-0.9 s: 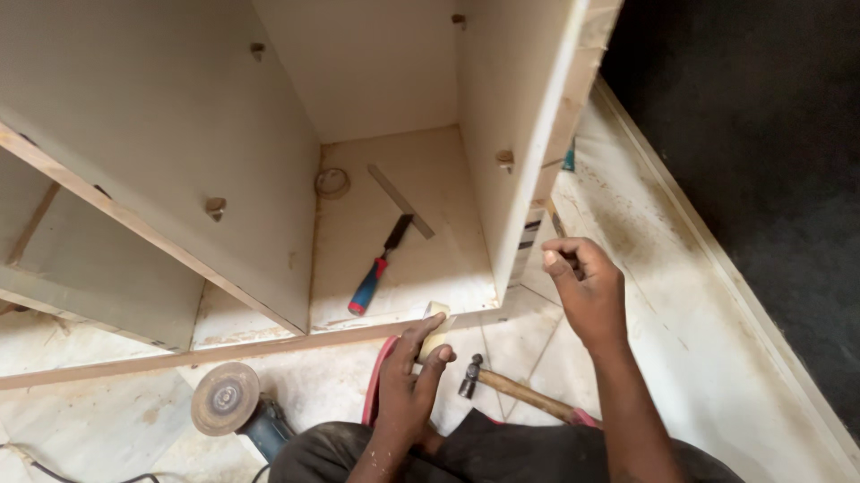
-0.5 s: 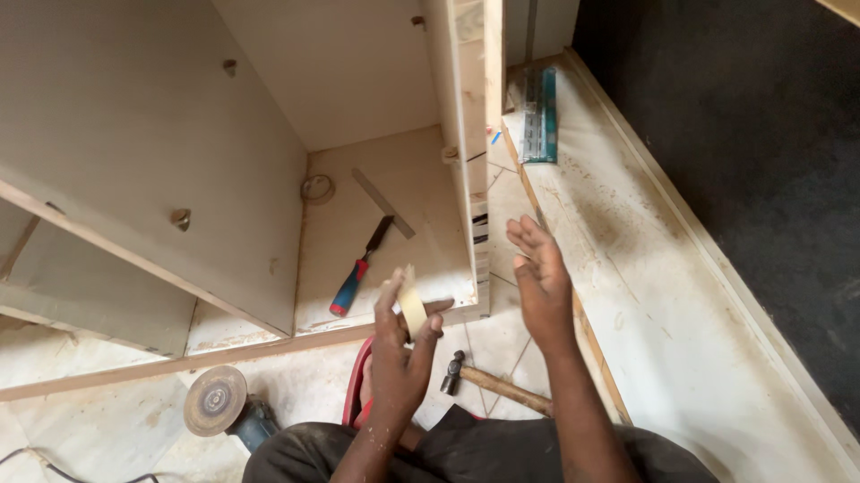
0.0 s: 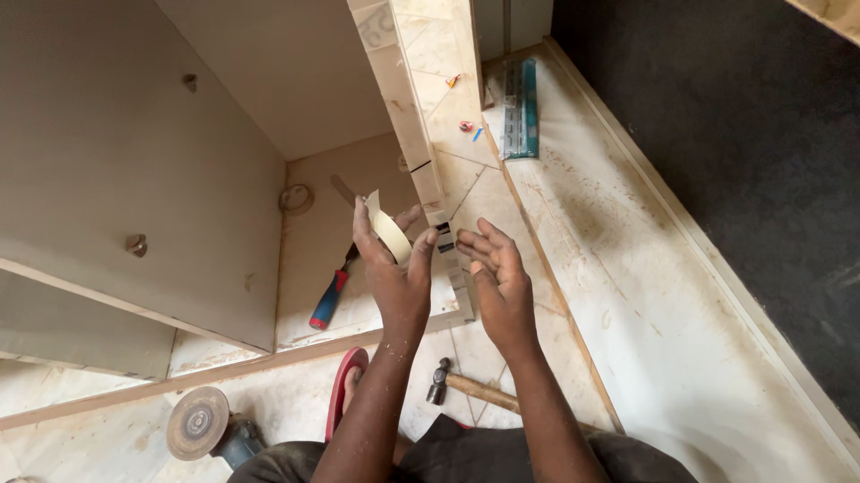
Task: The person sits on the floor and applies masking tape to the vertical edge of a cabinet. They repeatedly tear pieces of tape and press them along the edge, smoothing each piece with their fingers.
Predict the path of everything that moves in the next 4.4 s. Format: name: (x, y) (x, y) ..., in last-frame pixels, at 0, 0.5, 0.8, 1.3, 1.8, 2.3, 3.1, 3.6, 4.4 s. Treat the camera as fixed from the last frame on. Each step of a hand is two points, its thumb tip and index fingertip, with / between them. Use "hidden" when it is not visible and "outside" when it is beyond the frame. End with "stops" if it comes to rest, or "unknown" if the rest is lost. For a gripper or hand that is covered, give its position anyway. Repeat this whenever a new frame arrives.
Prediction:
roll of cream masking tape: (387, 232) (389, 236) (383, 237) (377, 245) (422, 303) (389, 292) (378, 218) (379, 200) (380, 193)
left hand: (432, 231)/(358, 199) (419, 241)/(369, 201) (414, 245)/(365, 201) (404, 252)/(361, 207) (427, 324)/(438, 281) (439, 325)/(429, 263) (420, 240)/(416, 213) (420, 215)/(407, 209) (423, 207)/(407, 196)
right hand: (476, 266)/(481, 222) (476, 257)/(481, 215) (469, 250)/(473, 195) (476, 208)/(472, 165) (433, 313)/(435, 263) (442, 283)/(442, 273) (479, 209)/(483, 207) (497, 184)/(500, 188) (501, 171)/(500, 177)

